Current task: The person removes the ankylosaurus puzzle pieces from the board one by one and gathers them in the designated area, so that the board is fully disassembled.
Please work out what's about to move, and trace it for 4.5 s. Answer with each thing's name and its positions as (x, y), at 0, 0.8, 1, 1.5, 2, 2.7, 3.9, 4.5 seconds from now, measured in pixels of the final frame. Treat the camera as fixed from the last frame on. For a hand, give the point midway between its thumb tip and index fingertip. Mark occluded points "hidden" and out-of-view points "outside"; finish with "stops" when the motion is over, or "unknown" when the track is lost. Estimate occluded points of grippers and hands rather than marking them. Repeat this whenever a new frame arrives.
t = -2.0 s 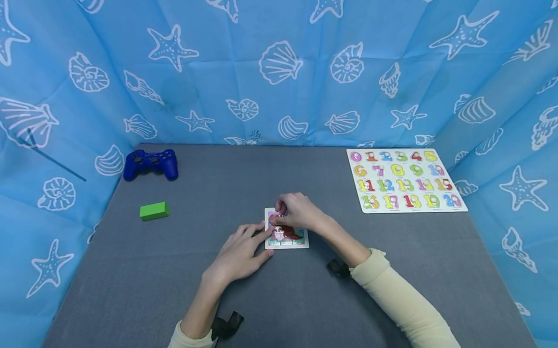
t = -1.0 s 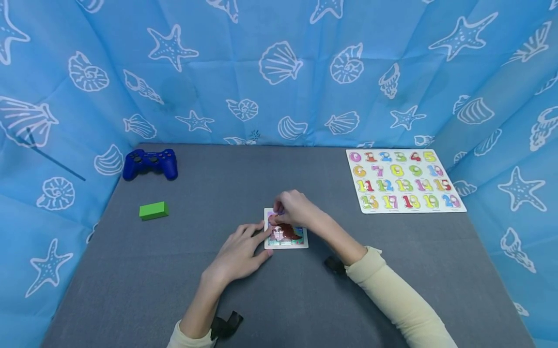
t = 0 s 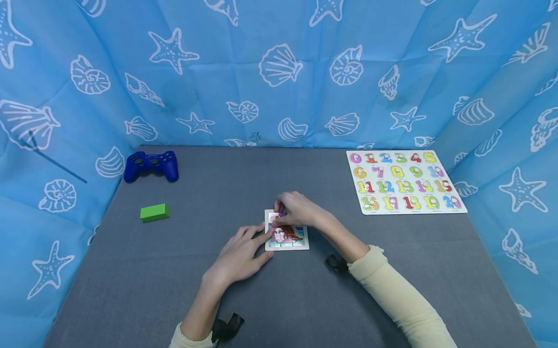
pink and red corner puzzle piece: (274, 217) (274, 217) (277, 217) (295, 219) (311, 212) (313, 210) hidden hidden
right hand: (280, 220) (278, 218) (280, 217) (298, 219) (316, 211) (319, 209) (300, 216) (283, 220)

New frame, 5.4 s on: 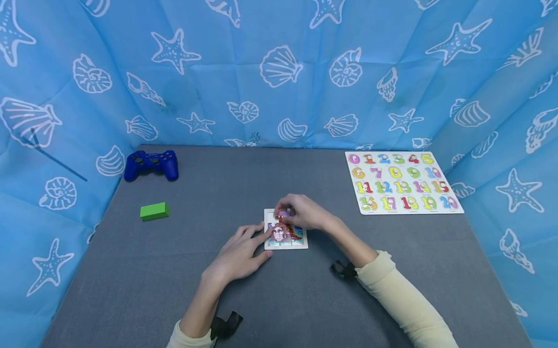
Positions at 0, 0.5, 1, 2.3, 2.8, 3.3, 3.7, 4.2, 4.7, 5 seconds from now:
purple and brown edge puzzle piece: (285, 217) (285, 217) (293, 213) (328, 208) stops
right hand: (283, 218) (286, 220) (294, 216) (330, 210) (330, 210) (327, 208) (311, 215) (297, 220) stops

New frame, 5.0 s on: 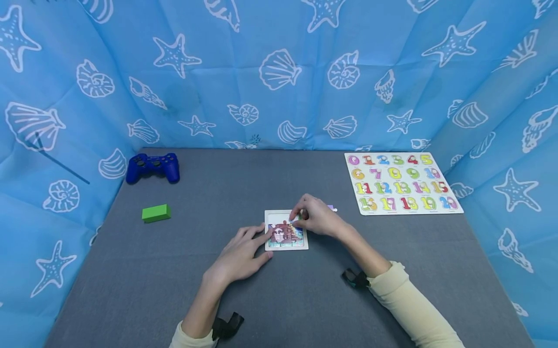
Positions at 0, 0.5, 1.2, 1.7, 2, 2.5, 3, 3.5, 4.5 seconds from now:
blue and white corner puzzle piece: (297, 219) (296, 217) (300, 217) (320, 211) (334, 207) (343, 209) stops
right hand: (297, 223) (298, 218) (303, 217) (325, 210) (340, 205) (348, 209) (347, 209) (343, 209) (295, 219)

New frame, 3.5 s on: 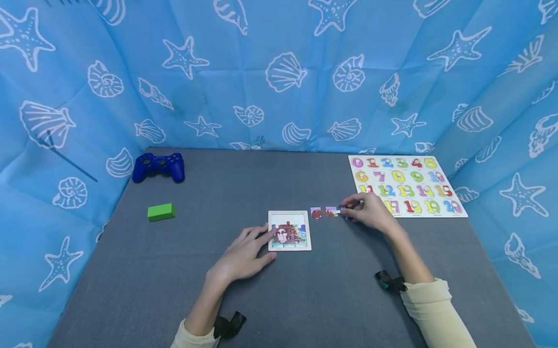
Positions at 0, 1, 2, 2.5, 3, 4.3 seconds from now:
dinosaur face puzzle piece: (280, 232) (280, 232) (277, 232) (278, 229) (290, 230) (319, 226)
right hand: (347, 211) (299, 220) (280, 231) (280, 229) (293, 227) (323, 225)

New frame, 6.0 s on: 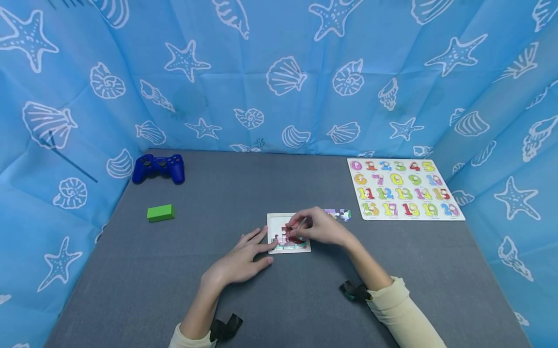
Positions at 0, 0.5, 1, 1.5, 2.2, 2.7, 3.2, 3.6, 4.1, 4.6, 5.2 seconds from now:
red-brown center puzzle piece: (288, 232) (288, 232) (288, 232) (287, 232) (288, 229) (290, 230) (299, 231) (322, 229) (334, 226) stops
right hand: (296, 231) (292, 231) (293, 230) (292, 233) (292, 231) (293, 230) (306, 229) (326, 227) (338, 224) (337, 224) (330, 225)

